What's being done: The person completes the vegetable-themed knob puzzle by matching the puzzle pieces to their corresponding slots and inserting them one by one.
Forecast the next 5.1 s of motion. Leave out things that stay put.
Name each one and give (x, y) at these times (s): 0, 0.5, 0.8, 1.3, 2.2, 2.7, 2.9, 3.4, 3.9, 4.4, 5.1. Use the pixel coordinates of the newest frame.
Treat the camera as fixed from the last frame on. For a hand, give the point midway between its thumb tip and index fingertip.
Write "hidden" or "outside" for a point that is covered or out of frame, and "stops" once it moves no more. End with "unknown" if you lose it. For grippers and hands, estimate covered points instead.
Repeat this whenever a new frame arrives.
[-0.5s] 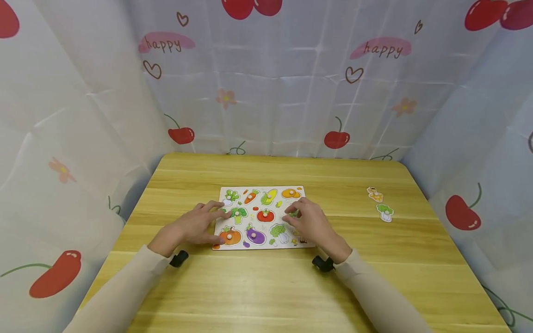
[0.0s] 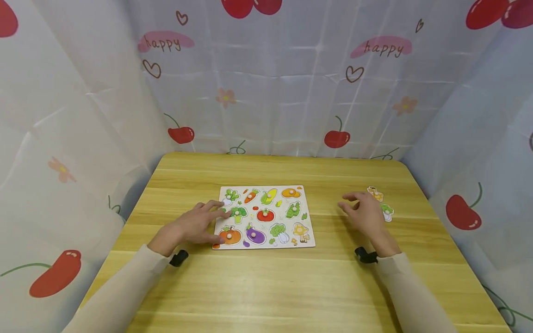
green and white cabbage puzzle piece: (386, 212) (383, 210) (382, 210) (361, 208) (286, 227) (278, 232) stops
right hand: (343, 201) (380, 208) (383, 207) (363, 205) (288, 228) (279, 234) (280, 234) (280, 234) (294, 226) (342, 200) (376, 194)

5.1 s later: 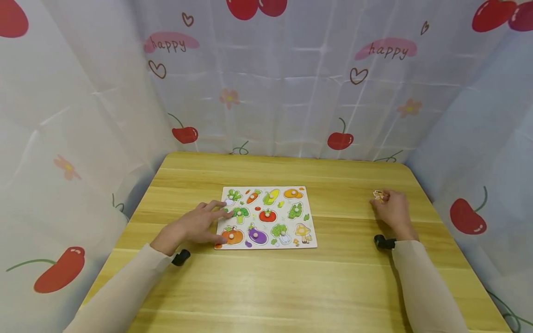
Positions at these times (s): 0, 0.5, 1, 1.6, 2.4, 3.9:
orange mushroom puzzle piece: (379, 196) (363, 202) (360, 203) (355, 204) (333, 211) hidden
right hand: (379, 196) (367, 199) (363, 200) (359, 202) (336, 210) unknown

